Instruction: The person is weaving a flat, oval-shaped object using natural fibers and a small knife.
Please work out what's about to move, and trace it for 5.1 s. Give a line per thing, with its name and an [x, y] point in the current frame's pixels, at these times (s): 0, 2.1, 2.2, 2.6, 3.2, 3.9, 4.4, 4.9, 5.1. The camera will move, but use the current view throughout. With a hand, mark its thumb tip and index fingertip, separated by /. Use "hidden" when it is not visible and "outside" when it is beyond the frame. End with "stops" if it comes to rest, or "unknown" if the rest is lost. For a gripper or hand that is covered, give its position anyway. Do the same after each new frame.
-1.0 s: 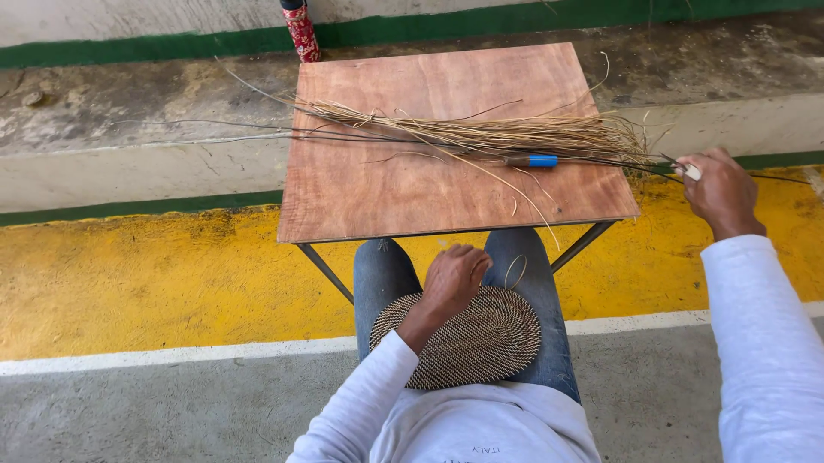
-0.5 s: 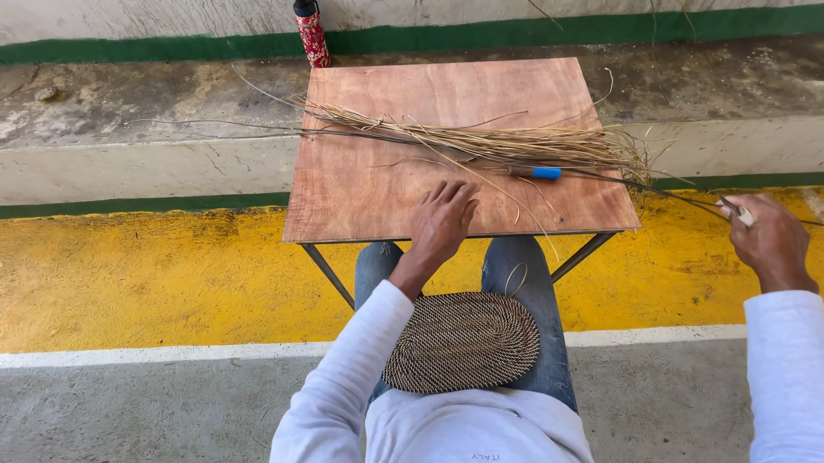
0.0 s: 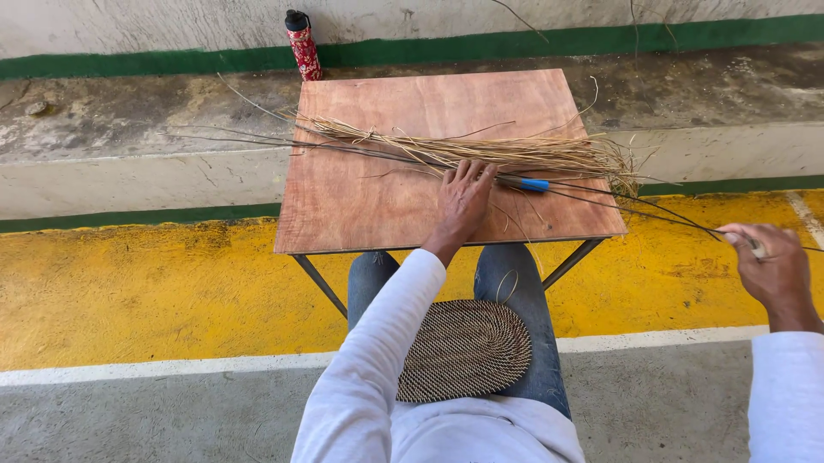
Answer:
small white-handled knife: [752, 244] hidden hidden [686, 270] [530, 308] [561, 273] [556, 275] [514, 285] [501, 282]
long dark fiber strand: [605, 205] hidden [680, 250] [469, 275] [457, 327] [484, 310] [487, 325] [475, 297] [476, 300]
left hand: [488, 185]/[494, 166] [439, 165]/[435, 141] [449, 237]/[445, 209] [311, 327]/[320, 316] [445, 343]/[443, 328] [470, 313]/[477, 304] [484, 334]/[494, 350] [469, 307]/[475, 298] [468, 311]/[474, 302]

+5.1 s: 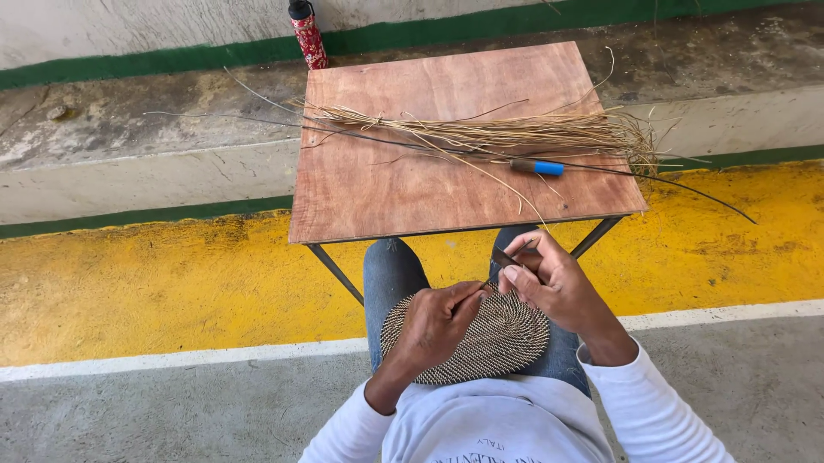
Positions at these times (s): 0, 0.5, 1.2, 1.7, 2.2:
small white-handled knife: [511, 265] [518, 263] [682, 247] [523, 269] [633, 236]
long dark fiber strand: [487, 284] [488, 290] [449, 286] [477, 295] [430, 298]
left hand: [479, 296]/[485, 286] [479, 304]/[484, 292] [442, 301]/[451, 293] [468, 308]/[476, 296] [421, 309]/[427, 298]
right hand: [513, 271]/[509, 253] [523, 273]/[524, 255] [700, 201]/[705, 184] [517, 279]/[521, 260] [637, 205]/[637, 201]

